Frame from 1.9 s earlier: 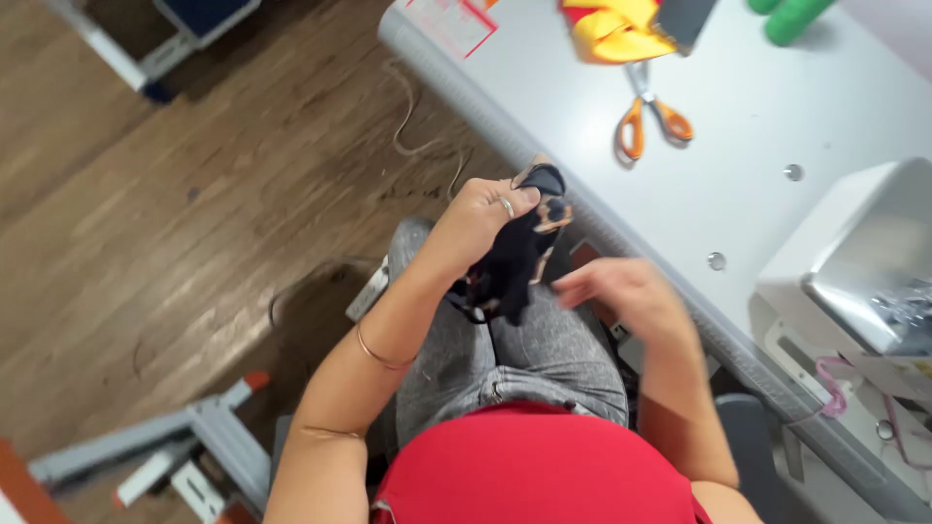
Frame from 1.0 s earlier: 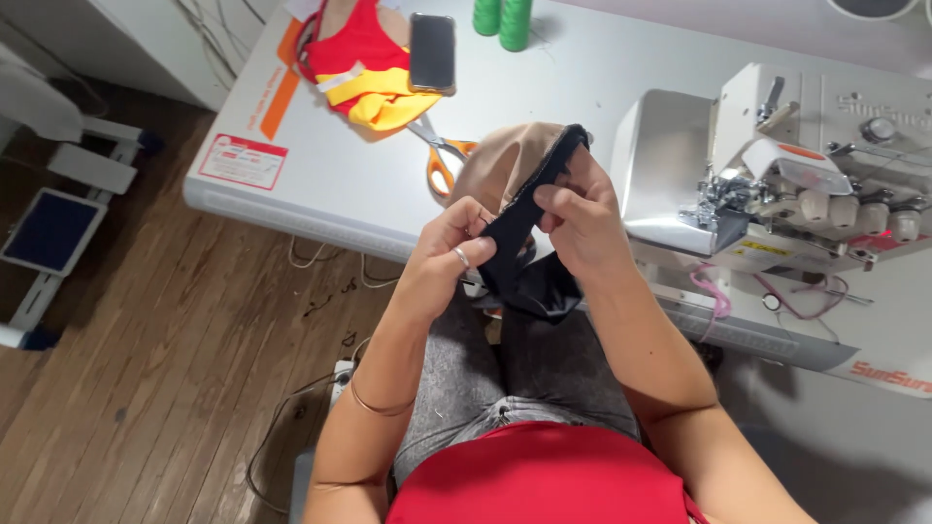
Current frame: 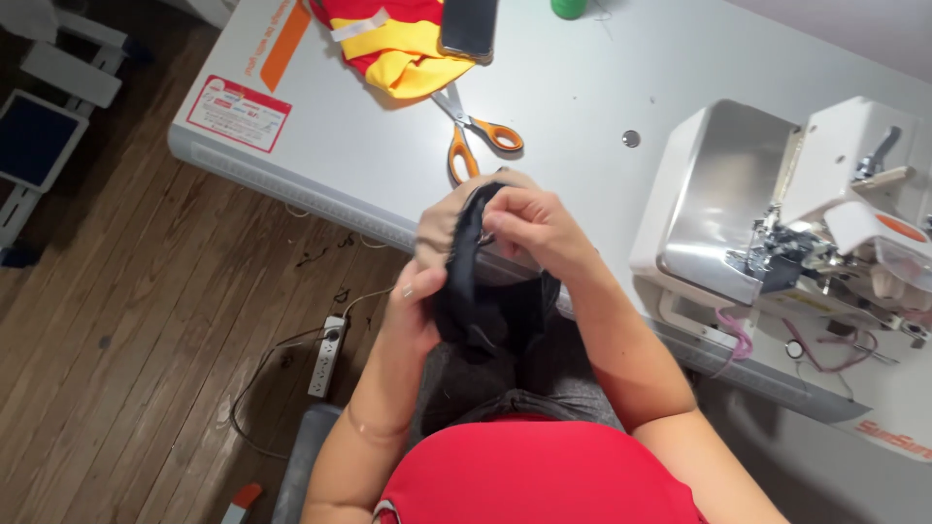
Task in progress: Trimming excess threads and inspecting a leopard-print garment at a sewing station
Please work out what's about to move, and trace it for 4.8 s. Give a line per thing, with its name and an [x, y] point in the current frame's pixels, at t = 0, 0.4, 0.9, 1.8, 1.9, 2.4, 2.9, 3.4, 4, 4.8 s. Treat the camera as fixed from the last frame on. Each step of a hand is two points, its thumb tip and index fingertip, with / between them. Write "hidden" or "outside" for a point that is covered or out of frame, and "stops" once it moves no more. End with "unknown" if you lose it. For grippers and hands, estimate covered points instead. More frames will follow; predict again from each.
leopard-print and black top: [481, 262] [399, 264] [431, 252] [431, 224] [433, 214] [454, 207] [486, 178] [514, 101] [493, 126] [503, 139]
orange-handled scissors: [465, 124] [457, 126] [551, 158] [576, 216] [566, 247] [550, 217] [566, 141] [582, 150] [605, 163] [605, 163]
left hand: [464, 251]/[465, 244] [404, 218]/[398, 224] [442, 216]/[435, 222] [462, 196]/[444, 195] [466, 183]/[450, 182] [490, 176]/[472, 178] [498, 140]/[484, 139] [527, 69]/[514, 67] outside outside
right hand: [487, 218]/[488, 227] [449, 169]/[473, 122] [580, 169]/[581, 157] [576, 258]/[585, 209] [574, 295]/[571, 240] [570, 254]/[559, 209] [574, 175]/[578, 159] [572, 53]/[540, 60] [526, 100]/[544, 49] [531, 139]/[579, 78]

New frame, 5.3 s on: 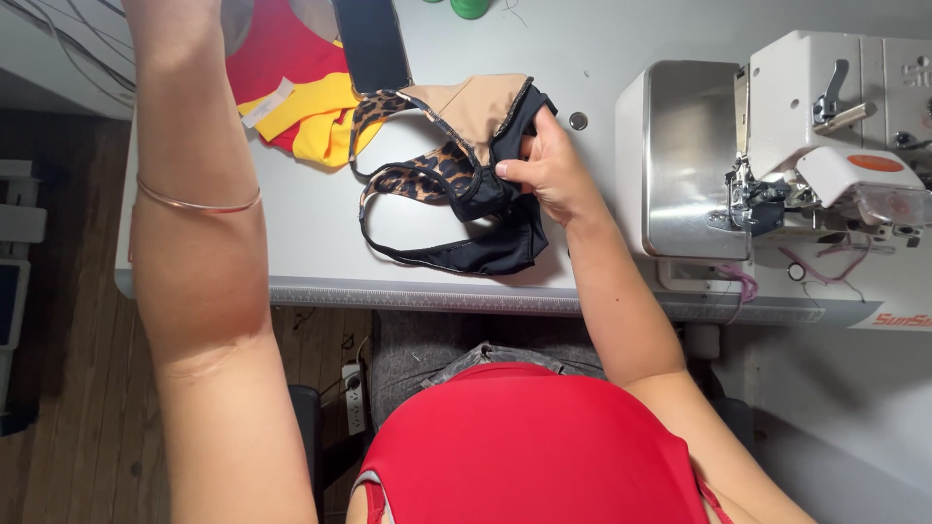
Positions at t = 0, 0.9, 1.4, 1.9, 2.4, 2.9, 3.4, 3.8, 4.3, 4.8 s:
leopard-print and black top: [463, 175] [516, 182] [516, 181] [501, 183] [505, 188] [499, 189] [483, 196] [415, 196] [439, 212] [447, 227]
orange-handled scissors: [567, 171] [567, 171] [567, 171] [567, 171] hidden hidden hidden [513, 147] [586, 152] [613, 167]
left hand: [378, 26]/[355, 9] [504, 199]/[527, 184] [528, 158]/[520, 149] [327, 129]/[257, 97] [507, 145]/[501, 146] [504, 163]/[488, 145] [422, 162]/[417, 167] [366, 128]/[366, 120] [438, 132]/[434, 143] [465, 145]/[461, 157]
right hand: [496, 167]/[518, 90] [532, 158]/[541, 106] [529, 153]/[539, 101] [533, 146]/[545, 99] [518, 154]/[534, 100] [510, 158]/[525, 99] [579, 103]/[563, 92] [531, 177]/[529, 154] [612, 183]/[596, 147] [674, 184]/[627, 148]

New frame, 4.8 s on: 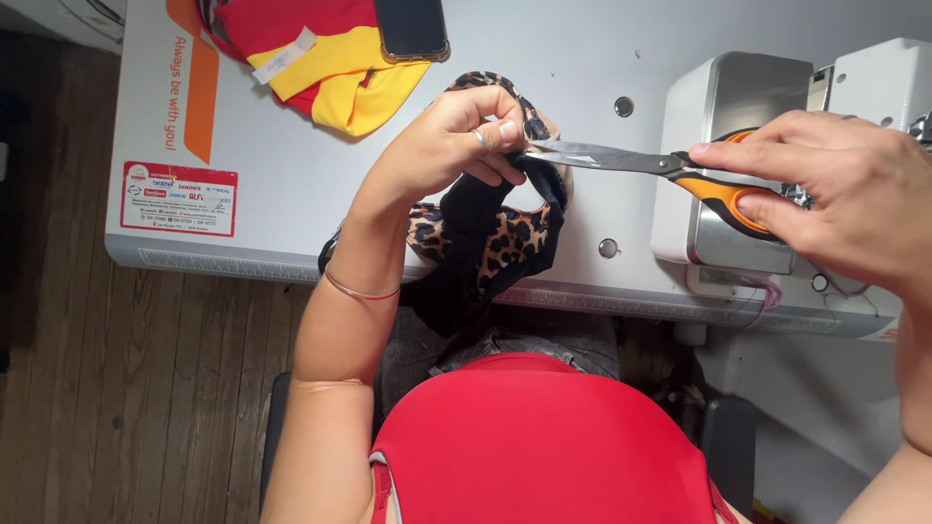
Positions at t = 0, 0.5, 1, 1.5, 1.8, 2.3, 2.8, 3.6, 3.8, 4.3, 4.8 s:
leopard-print and black top: [488, 218] [491, 219] [493, 224] [485, 208] [477, 206] [477, 195] [490, 188] [508, 200] [501, 206] [488, 193] [456, 190]
orange-handled scissors: [673, 166] [680, 153] [665, 146] [735, 100] [581, 143] [562, 132] stops
left hand: [519, 129]/[510, 141] [526, 126]/[515, 138] [540, 139]/[533, 149] [504, 94]/[497, 106] [460, 74]/[456, 90] [371, 86]/[344, 27] [472, 195]/[476, 169] [436, 129]/[437, 155] [447, 134]/[451, 153] [381, 166]/[414, 119] [350, 138]/[366, 148]
right hand: [742, 194]/[700, 150] [765, 167]/[709, 131] [762, 146]/[696, 121] [797, 154]/[781, 116] [590, 179]/[589, 162] [540, 159]/[532, 146] [587, 129]/[579, 131] [621, 118]/[609, 142] [585, 124]/[589, 128] [530, 126]/[535, 144] [568, 145]/[550, 158]

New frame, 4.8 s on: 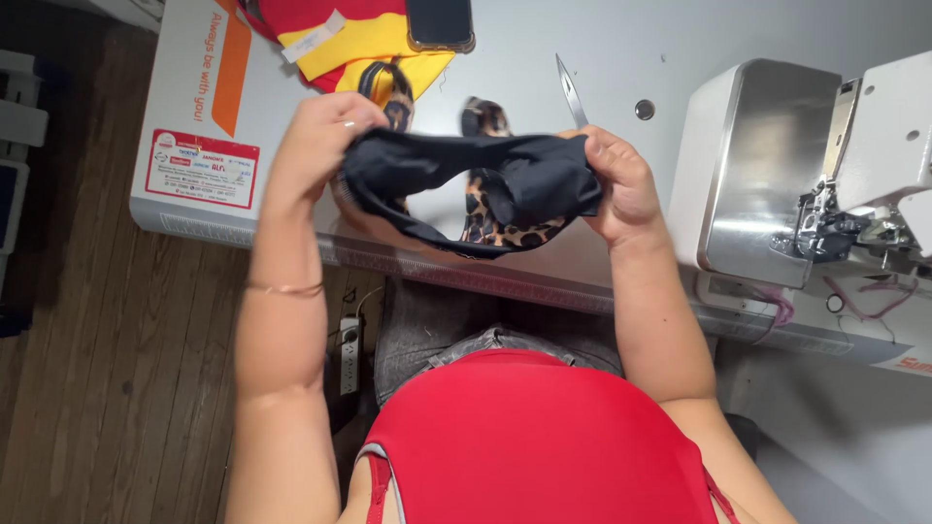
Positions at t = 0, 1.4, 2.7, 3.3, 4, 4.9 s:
leopard-print and black top: [473, 178] [494, 204] [498, 199] [483, 162] [527, 207] [471, 223]
left hand: [374, 118]/[389, 130] [506, 160]/[505, 167] [463, 191]/[472, 182] [382, 151]/[385, 135] [481, 228]/[520, 231] [503, 151]/[473, 188]
right hand: [589, 139]/[570, 152] [521, 180]/[516, 150] [611, 101]/[595, 130] [629, 141]/[633, 142] [480, 145]/[472, 122] [516, 137]/[486, 122]

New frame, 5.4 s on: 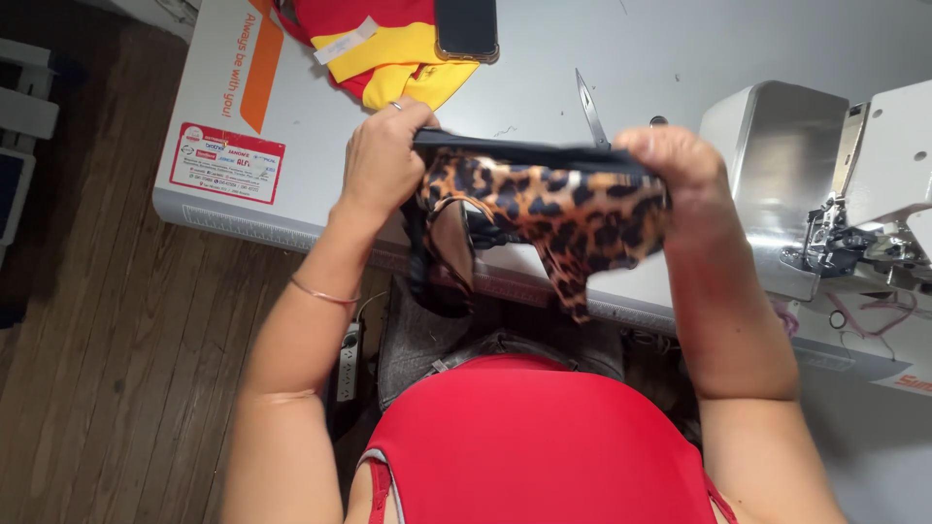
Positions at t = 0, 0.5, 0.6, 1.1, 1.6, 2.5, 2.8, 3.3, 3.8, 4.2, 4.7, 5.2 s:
leopard-print and black top: [532, 204] [527, 226] [533, 265] [476, 248] [617, 44] [523, 199] [509, 135] [502, 110] [505, 124] [493, 124] [456, 136] [458, 144]
orange-handled scissors: [599, 134] [599, 134] [599, 134] [599, 134] [599, 134] [599, 134] [599, 134] [599, 134] [629, 169] [676, 155] stops
left hand: [404, 141]/[430, 135] [429, 228]/[431, 253] [440, 309]/[395, 315] [338, 247]/[362, 251] outside [354, 119]/[317, 116] [394, 82]/[400, 44] [372, 191]/[382, 185] [388, 250]/[386, 242] [369, 242]/[364, 240] [371, 279]/[377, 269] [354, 275]/[359, 265]
right hand: [636, 139]/[623, 178] [661, 160]/[658, 168] [671, 137]/[674, 142] [638, 232]/[633, 256] [795, 141]/[788, 141] [724, 175]/[741, 187] [640, 105]/[633, 81] [654, 188]/[627, 186] [631, 204]/[624, 201] [577, 108]/[574, 118] [389, 72]/[409, 60] [397, 108]/[368, 108]

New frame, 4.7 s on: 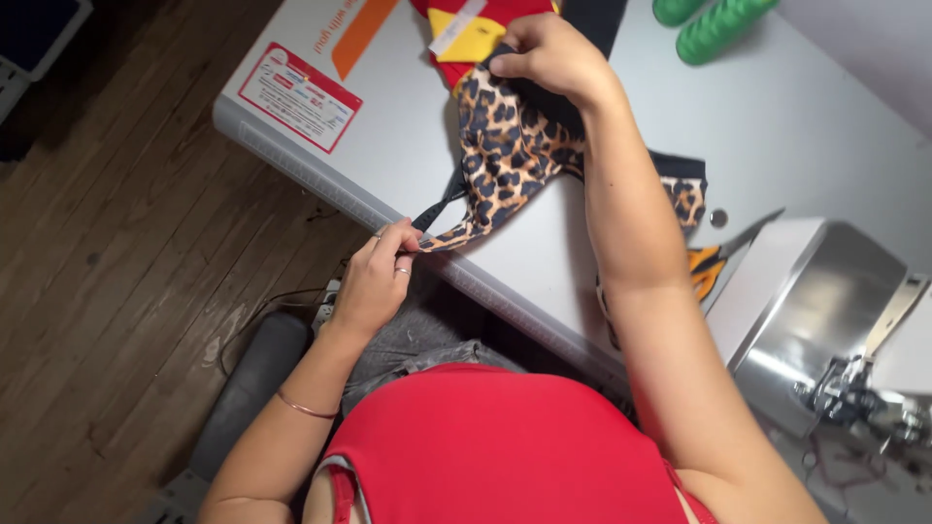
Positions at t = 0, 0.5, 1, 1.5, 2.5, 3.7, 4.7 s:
leopard-print and black top: [532, 153] [531, 162] [570, 187] [570, 183] [569, 162] [561, 155] [540, 167]
left hand: [400, 259]/[410, 252] [385, 249]/[396, 242] [419, 230]/[422, 223] [422, 242]/[426, 235] [426, 257]/[439, 232] [425, 250]/[412, 255] [380, 257]/[376, 261]
right hand: [493, 68]/[518, 64] [487, 105]/[458, 94] [567, 115]/[550, 107] [571, 123]/[542, 82] [595, 74]/[541, 49] [569, 94]/[552, 46] [546, 93]/[514, 53]

